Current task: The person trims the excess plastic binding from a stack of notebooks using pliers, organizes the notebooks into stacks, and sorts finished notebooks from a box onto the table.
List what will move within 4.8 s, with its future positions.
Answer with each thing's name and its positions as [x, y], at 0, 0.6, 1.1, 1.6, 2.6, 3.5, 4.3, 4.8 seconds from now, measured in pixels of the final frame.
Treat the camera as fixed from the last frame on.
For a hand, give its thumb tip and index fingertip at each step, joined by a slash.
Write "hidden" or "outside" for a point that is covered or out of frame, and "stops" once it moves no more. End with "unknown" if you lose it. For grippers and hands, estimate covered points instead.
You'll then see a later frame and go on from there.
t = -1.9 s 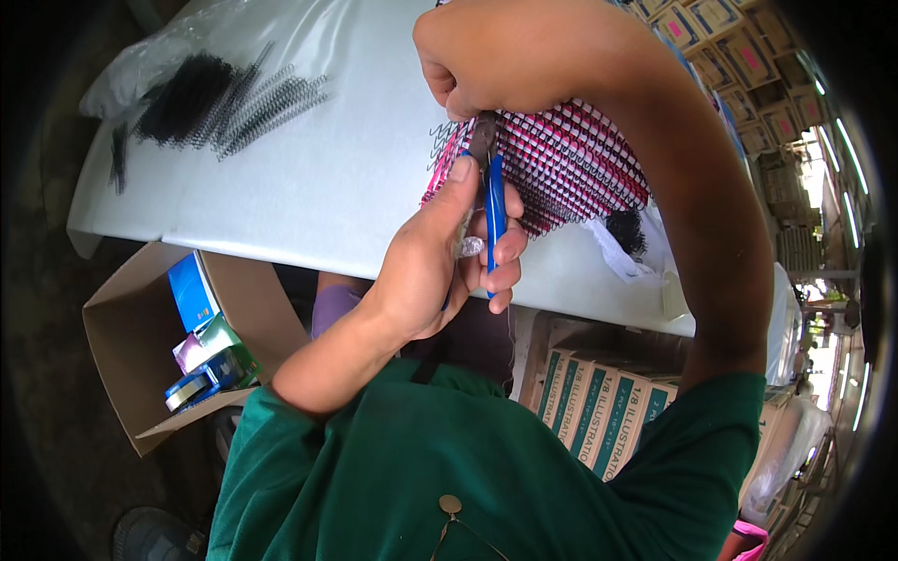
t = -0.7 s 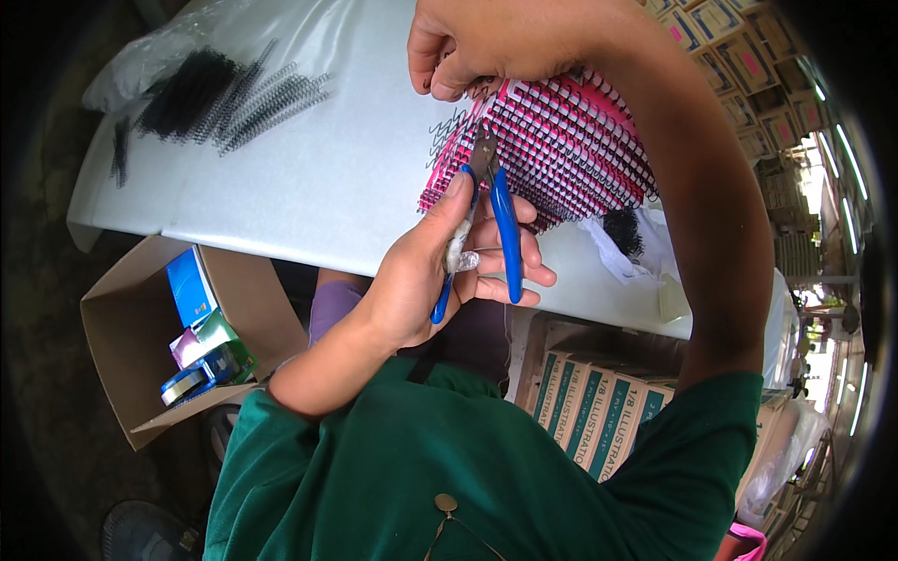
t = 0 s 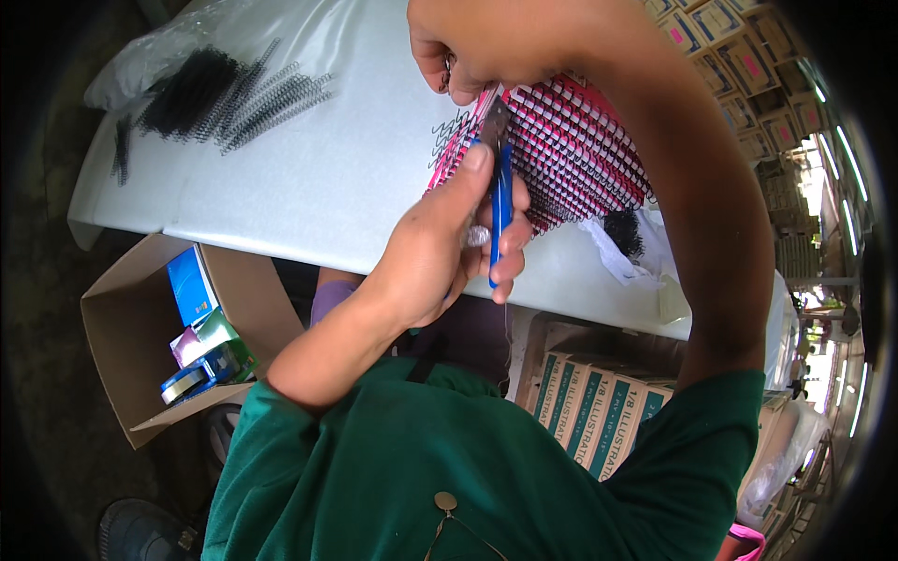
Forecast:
blue-handled cutting pliers: [494, 175] [407, 232] [433, 234] [447, 232] [458, 224] [463, 218] [460, 204] [474, 208]
left hand: [459, 147]/[528, 200] [379, 210]/[438, 236] [402, 211]/[466, 240] [427, 209]/[482, 235] [437, 196]/[490, 225] [441, 187]/[495, 223] [436, 178]/[487, 221] [454, 177]/[507, 218]
right hand: [487, 92]/[475, 88] [671, 201]/[671, 184] [558, 263]/[568, 231] [415, 147]/[418, 125] [442, 141]/[435, 135] [449, 141]/[451, 141] [454, 125]/[444, 117] [453, 114]/[451, 110]

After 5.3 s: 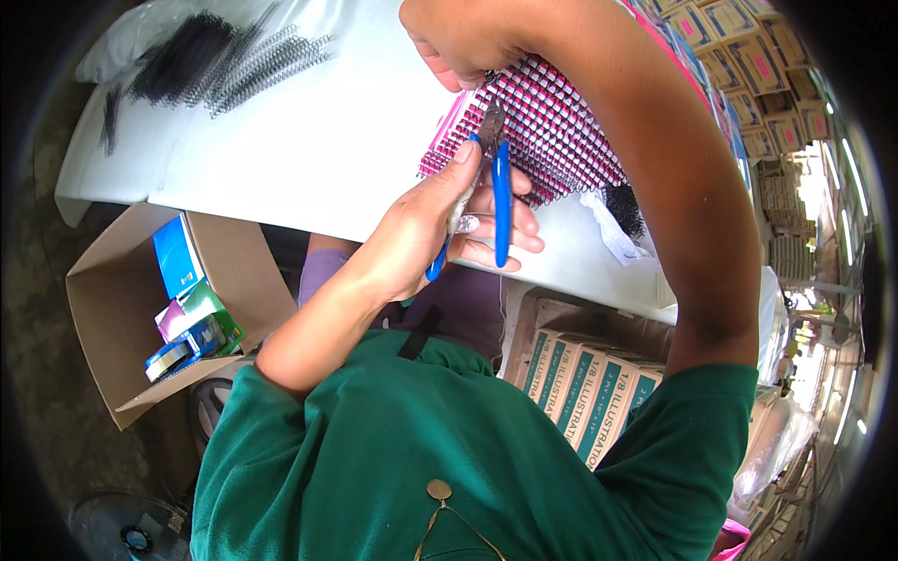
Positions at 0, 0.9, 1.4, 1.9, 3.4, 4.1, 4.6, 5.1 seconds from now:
blue-handled cutting pliers: [485, 171] [373, 192] [362, 194] [304, 159] hidden hidden [496, 114] [530, 110]
left hand: [459, 132]/[520, 184] [352, 171]/[409, 196] [338, 179]/[399, 198] [294, 205]/[348, 126] unknown
right hand: [491, 71]/[478, 64] [723, 209]/[725, 195] [658, 210]/[658, 200] [784, 384]/[802, 313] [818, 398]/[854, 324] unknown

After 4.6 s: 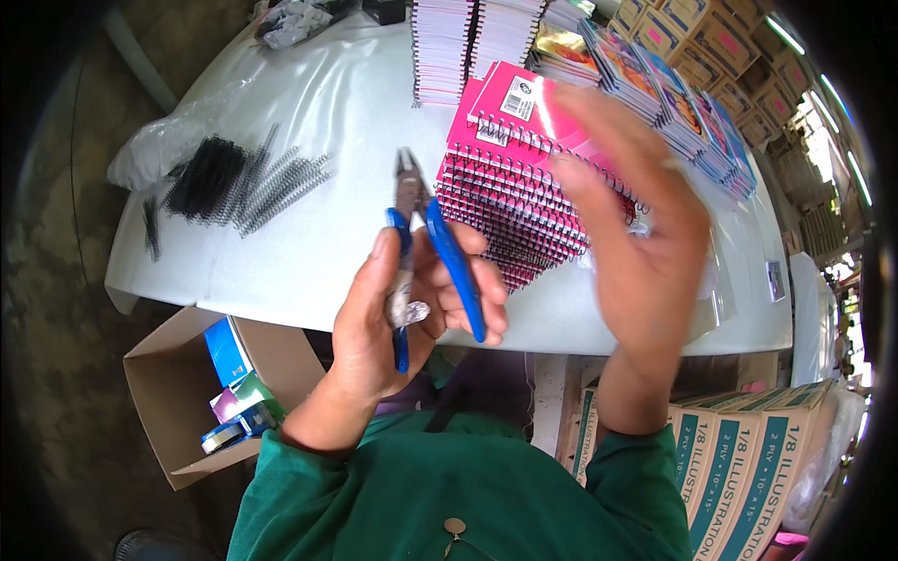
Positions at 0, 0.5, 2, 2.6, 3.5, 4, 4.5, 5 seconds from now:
blue-handled cutting pliers: [420, 245] [459, 225] [435, 261] [423, 261] [435, 262] [444, 240] [432, 240] [434, 246]
left hand: [365, 226]/[480, 238] [436, 217]/[479, 237] [400, 235]/[482, 262] [382, 247]/[458, 268] [389, 244]/[477, 263] [443, 255]/[456, 249] [444, 253]/[431, 243] [437, 255]/[452, 264]
right hand: [579, 179]/[593, 106] [529, 162]/[530, 139] [524, 202]/[529, 145] unknown

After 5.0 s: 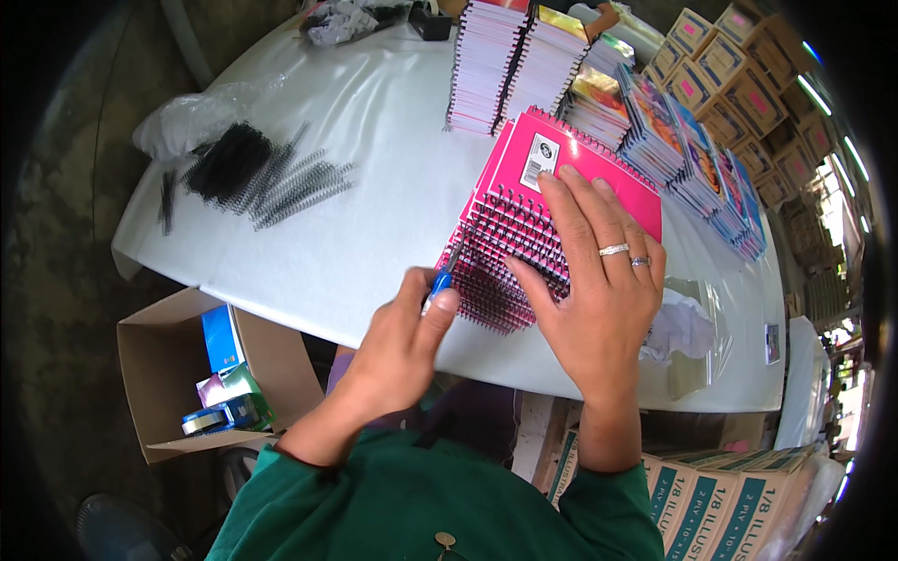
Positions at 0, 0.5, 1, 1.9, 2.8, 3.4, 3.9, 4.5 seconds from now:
blue-handled cutting pliers: [443, 278] [439, 280] [440, 286] [432, 289] [431, 295] [429, 323] [438, 313] [435, 320]
left hand: [446, 289]/[457, 297] [432, 287]/[449, 298] [451, 293]/[441, 289] [423, 288]/[449, 304] [440, 305]/[422, 297] [417, 294]/[461, 312] [425, 303]/[459, 314] [409, 292]/[470, 318]
right hand: [528, 264]/[550, 183] [524, 271]/[545, 182] [521, 270]/[552, 177] [514, 283]/[523, 191] [519, 282]/[522, 190] [544, 293]/[682, 256] [510, 296]/[544, 256] [518, 297]/[557, 256]

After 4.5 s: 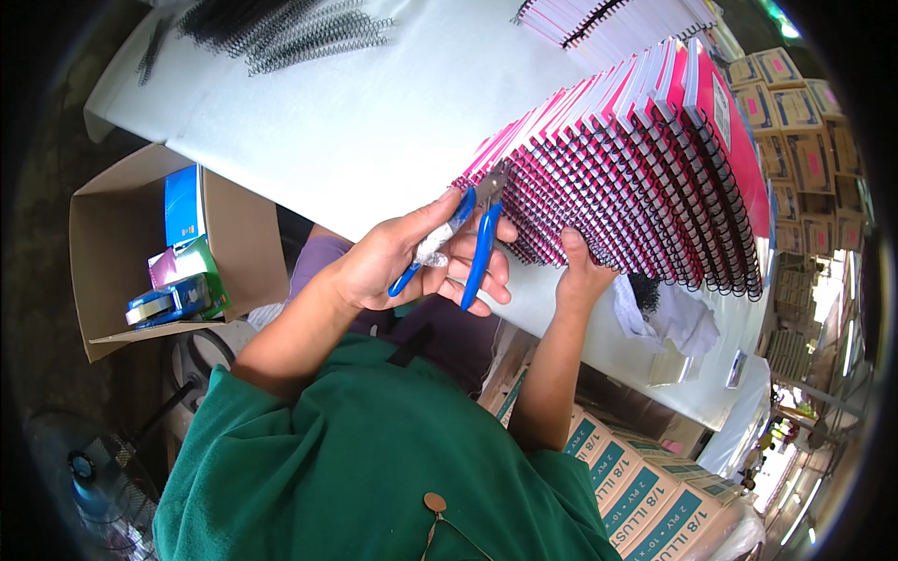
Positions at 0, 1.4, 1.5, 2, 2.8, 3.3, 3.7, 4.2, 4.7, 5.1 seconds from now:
blue-handled cutting pliers: [466, 227] [464, 228] [463, 207] [455, 240] [449, 231] [447, 233] [457, 209] [451, 211] [438, 213] [426, 237]
left hand: [444, 181]/[506, 236] [450, 194]/[483, 232] [471, 211]/[466, 216] [444, 195]/[494, 243] [440, 194]/[483, 234] [434, 193]/[484, 235] [458, 214]/[459, 231] [456, 219]/[441, 228] [446, 218]/[435, 235] [422, 197]/[457, 240]
right hand: [562, 229]/[612, 201] [556, 225]/[617, 204] [557, 225]/[619, 204] [550, 237]/[598, 199] [555, 234]/[600, 201] [529, 235]/[583, 200] [532, 233]/[589, 203] [526, 237]/[579, 204] [518, 235]/[560, 205] [508, 236]/[541, 205]

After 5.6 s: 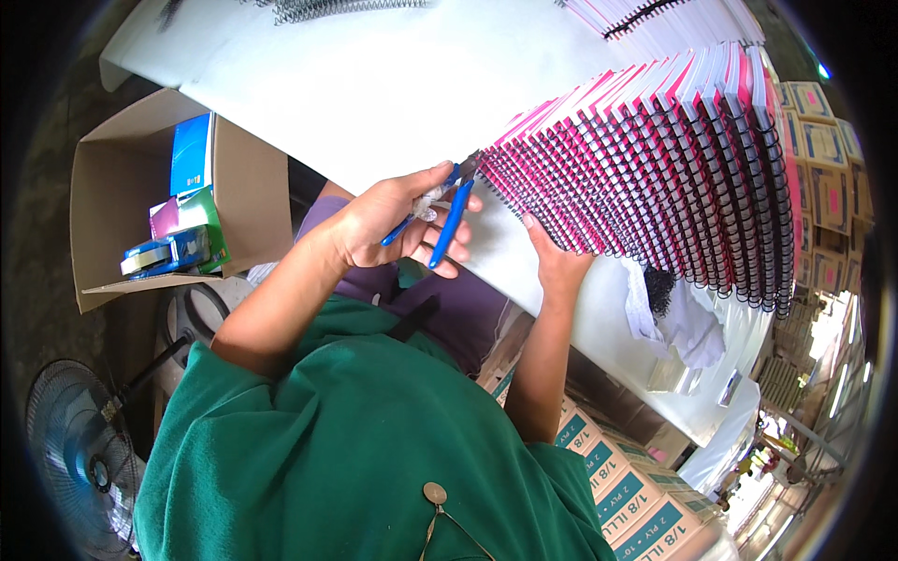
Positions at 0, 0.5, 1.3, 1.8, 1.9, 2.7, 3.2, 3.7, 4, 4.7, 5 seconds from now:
blue-handled cutting pliers: [445, 203] [444, 210] [437, 210] [439, 214] [437, 217] [436, 205] [423, 212] [355, 63] [364, 82] stops
stack of pink spiral notebooks: [655, 175] [655, 175] [655, 175] [655, 175] [655, 175] [655, 175] [655, 175] [666, 160] [665, 133] stops
left hand: [447, 162]/[474, 211] [445, 168]/[471, 217] [431, 166]/[469, 217] [451, 175]/[446, 213] [439, 171]/[457, 220] [447, 168]/[439, 202] [450, 187]/[425, 208] [382, 115]/[376, 72] [463, 212]/[445, 129] [467, 201]/[439, 125] [471, 200]/[447, 120]
right hand: [527, 212]/[555, 193] [525, 214]/[539, 201] [519, 219]/[538, 203] [514, 222]/[543, 202] [515, 223]/[541, 202] [514, 222]/[549, 198] [513, 222]/[545, 200] [521, 255]/[576, 190] [519, 241]/[610, 169] [521, 238]/[619, 181] [517, 238]/[617, 182]

